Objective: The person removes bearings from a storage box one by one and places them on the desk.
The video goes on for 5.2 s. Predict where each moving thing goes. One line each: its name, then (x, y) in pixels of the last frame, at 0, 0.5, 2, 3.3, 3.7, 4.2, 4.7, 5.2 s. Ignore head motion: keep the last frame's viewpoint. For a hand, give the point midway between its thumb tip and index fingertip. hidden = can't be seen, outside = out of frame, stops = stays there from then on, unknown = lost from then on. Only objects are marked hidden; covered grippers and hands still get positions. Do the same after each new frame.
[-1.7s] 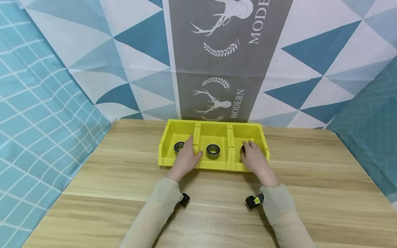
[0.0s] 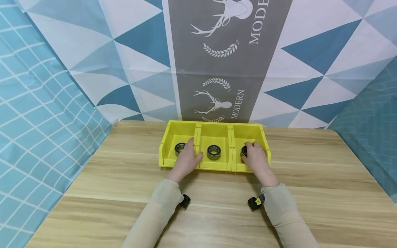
black and silver ball bearing: (247, 150) (247, 150) (247, 151) (247, 153) (248, 153) (249, 154) (250, 156) (251, 158)
right hand: (242, 150) (241, 149) (241, 151) (241, 153) (242, 154) (243, 155) (243, 156) (244, 158)

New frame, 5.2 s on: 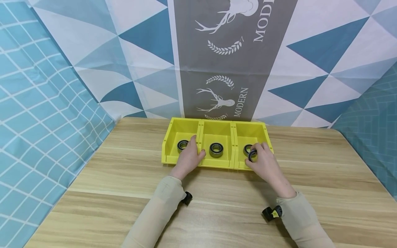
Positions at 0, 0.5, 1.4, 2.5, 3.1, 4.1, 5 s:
black and silver ball bearing: (254, 156) (255, 158) (256, 163) (256, 166) (256, 169) (257, 174) (258, 179)
right hand: (247, 156) (248, 159) (249, 163) (249, 166) (249, 170) (249, 176) (251, 182)

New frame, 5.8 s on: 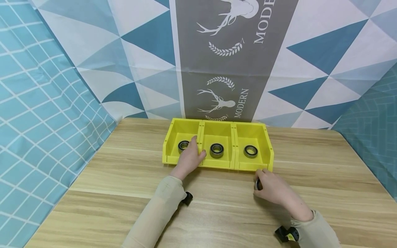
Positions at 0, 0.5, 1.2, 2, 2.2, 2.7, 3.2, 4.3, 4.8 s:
right hand: (254, 189) (255, 191) (258, 192) (259, 194) stops

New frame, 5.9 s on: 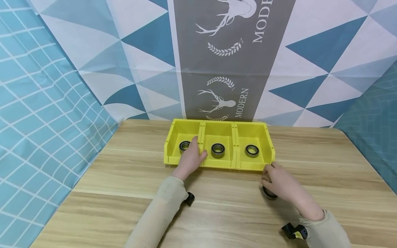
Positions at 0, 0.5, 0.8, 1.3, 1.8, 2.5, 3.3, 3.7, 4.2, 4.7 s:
right hand: (260, 180) (260, 168) (260, 162) (255, 155) (252, 151) (248, 149) (244, 149) stops

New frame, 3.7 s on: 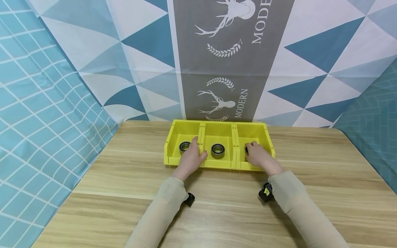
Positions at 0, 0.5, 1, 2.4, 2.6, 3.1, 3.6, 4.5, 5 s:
black and silver ball bearing: (251, 149) (250, 149) (250, 150) (249, 152) (249, 151) (251, 150) (251, 152) (250, 156) (251, 160)
right hand: (244, 149) (243, 150) (243, 151) (241, 156) (241, 155) (243, 153) (242, 152) (241, 156) (242, 160)

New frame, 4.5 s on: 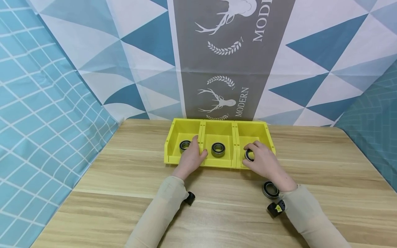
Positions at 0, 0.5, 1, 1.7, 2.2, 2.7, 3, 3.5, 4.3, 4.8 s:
black and silver ball bearing: (251, 155) (252, 159) (251, 164) (250, 168) (250, 172) (250, 174) (250, 176) (249, 178) (249, 181) (248, 182)
right hand: (242, 155) (242, 159) (242, 164) (241, 169) (242, 175) (242, 178) (242, 180) (242, 183) stops

